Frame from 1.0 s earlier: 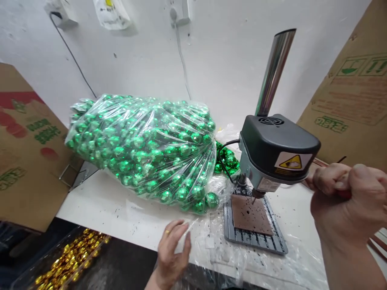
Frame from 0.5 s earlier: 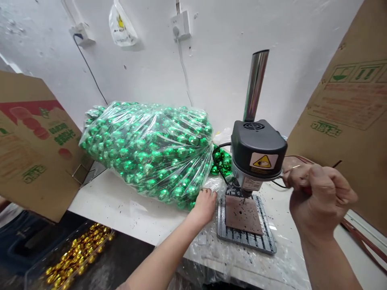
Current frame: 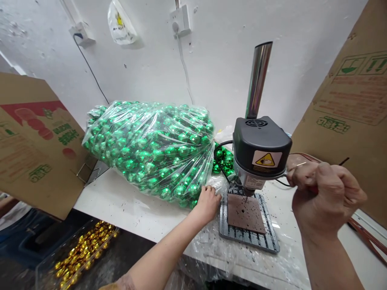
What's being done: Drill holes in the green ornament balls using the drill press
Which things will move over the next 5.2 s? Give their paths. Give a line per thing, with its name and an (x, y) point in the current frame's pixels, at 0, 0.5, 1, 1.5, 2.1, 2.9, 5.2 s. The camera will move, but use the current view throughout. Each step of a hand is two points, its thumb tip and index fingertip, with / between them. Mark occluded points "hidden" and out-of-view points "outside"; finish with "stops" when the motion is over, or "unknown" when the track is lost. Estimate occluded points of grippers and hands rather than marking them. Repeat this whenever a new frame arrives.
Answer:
left hand: (215, 202)/(216, 199) (217, 189)/(218, 187) (215, 182)/(214, 174) (216, 178)/(214, 172) (207, 181)/(215, 173) (211, 183)/(217, 172) (191, 194)/(183, 179)

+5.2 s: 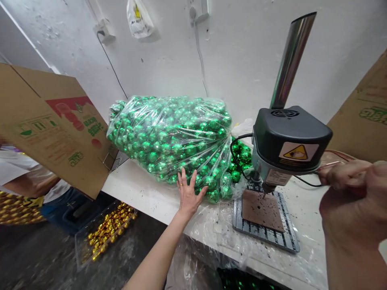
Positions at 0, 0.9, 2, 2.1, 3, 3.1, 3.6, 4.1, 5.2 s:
drill press lever with red grip: (351, 185) (355, 185) (352, 190) (353, 190) (359, 191) (361, 190) (357, 189) (354, 187) (353, 187)
shiny green ornament ball: hidden hidden hidden hidden (100, 218) (132, 231) hidden hidden hidden
shiny green ornament ball: hidden hidden hidden hidden hidden hidden hidden (238, 175) (243, 192)
left hand: (204, 185)/(197, 171) (191, 187)/(197, 184) unknown

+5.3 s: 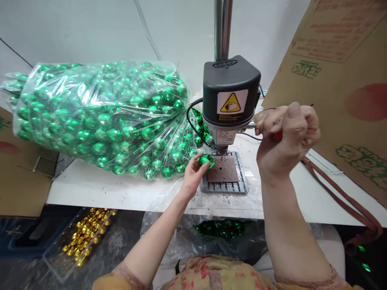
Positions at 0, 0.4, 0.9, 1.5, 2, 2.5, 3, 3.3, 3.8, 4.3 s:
drill press lever with red grip: (275, 134) (275, 134) (275, 134) (274, 135) (269, 142) (267, 145) (264, 149) (277, 123) (275, 112) (276, 114)
shiny green ornament ball: (207, 162) (215, 161) (221, 166) (221, 165) (222, 165) (222, 165) (222, 164) (221, 165) (220, 184) hidden
left hand: (208, 161)/(203, 154) (218, 164)/(212, 154) (226, 170)/(221, 157) (226, 168)/(220, 157) (227, 169)/(220, 157) (227, 169)/(220, 157) (227, 169)/(220, 157) (227, 169)/(220, 157) (224, 194)/(221, 182) (216, 221)/(227, 221)
right hand: (290, 105)/(277, 133) (292, 105)/(280, 134) (289, 106)/(279, 133) (284, 105)/(277, 138) (277, 124)/(283, 152) (270, 135)/(276, 156) (266, 143)/(272, 161) (278, 91)/(281, 124) (276, 70)/(285, 108) (283, 76)/(281, 110)

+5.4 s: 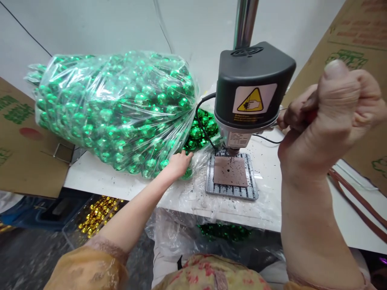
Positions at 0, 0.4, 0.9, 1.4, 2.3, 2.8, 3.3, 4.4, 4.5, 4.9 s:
drill press lever with red grip: (307, 115) (307, 116) (306, 115) (306, 117) (307, 117) (305, 131) (294, 145) (283, 155) (289, 149) (306, 126)
shiny green ornament ball: hidden (195, 151) (210, 160) (220, 160) (229, 165) (230, 166) (231, 166) (231, 167) (230, 167) (231, 195)
left hand: (186, 161)/(190, 157) (200, 156)/(201, 147) (201, 154)/(204, 150) (223, 163)/(215, 153) (234, 170)/(227, 158) (236, 173)/(229, 159) (236, 173)/(228, 159) (235, 174)/(228, 160) (235, 173)/(228, 159) (237, 205)/(234, 191)
right hand: (337, 65)/(318, 112) (333, 66)/(317, 113) (343, 63)/(316, 112) (336, 66)/(309, 111) (337, 64)/(319, 111) (322, 85)/(316, 129) (304, 125)/(310, 159) (289, 149)/(293, 172) (304, 135)/(302, 163) (323, 82)/(317, 121)

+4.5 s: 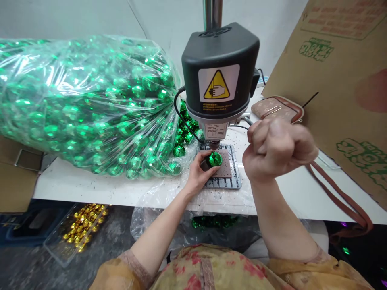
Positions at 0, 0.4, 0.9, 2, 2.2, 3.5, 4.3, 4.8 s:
drill press lever with red grip: (261, 139) (274, 114) (274, 116) (274, 119) (275, 118) (261, 138) (273, 119) (273, 118)
shiny green ornament ball: (215, 160) (215, 189) hidden hidden hidden hidden hidden hidden
shiny green ornament ball: hidden hidden (179, 151) (205, 156) (209, 156) (214, 159) (213, 160) (220, 224)
left hand: (220, 166)/(212, 153) (221, 198)/(217, 185) (190, 168)/(196, 161) (206, 156)/(201, 149) (213, 158)/(206, 150) (219, 164)/(213, 153) (218, 163)/(209, 153) (226, 239)/(228, 227)
right hand: (273, 124)/(273, 152) (288, 65)/(284, 108) (294, 65)/(280, 109) (297, 70)/(281, 116) (296, 69)/(283, 115) (271, 126)/(272, 154) (282, 80)/(284, 122) (296, 66)/(280, 111)

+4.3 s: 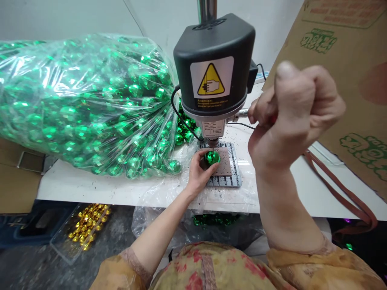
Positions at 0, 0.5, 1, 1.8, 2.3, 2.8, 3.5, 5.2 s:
drill press lever with red grip: (272, 115) (271, 114) (271, 113) (273, 115) (272, 116) (263, 129) (257, 138) (272, 112)
shiny green ornament ball: (212, 159) (220, 223) hidden hidden hidden hidden hidden hidden
shiny green ornament ball: hidden hidden hidden (207, 155) (214, 158) (214, 159) (214, 159) hidden
left hand: (218, 162)/(208, 152) (227, 238)/(229, 226) (190, 137)/(185, 138) (212, 160)/(206, 149) (219, 163)/(213, 149) stops
right hand: (280, 72)/(282, 118) (294, 57)/(279, 107) (294, 61)/(280, 110) (298, 63)/(284, 113) (293, 58)/(282, 112) (285, 104)/(270, 141) (264, 129)/(266, 155) (292, 60)/(274, 111)

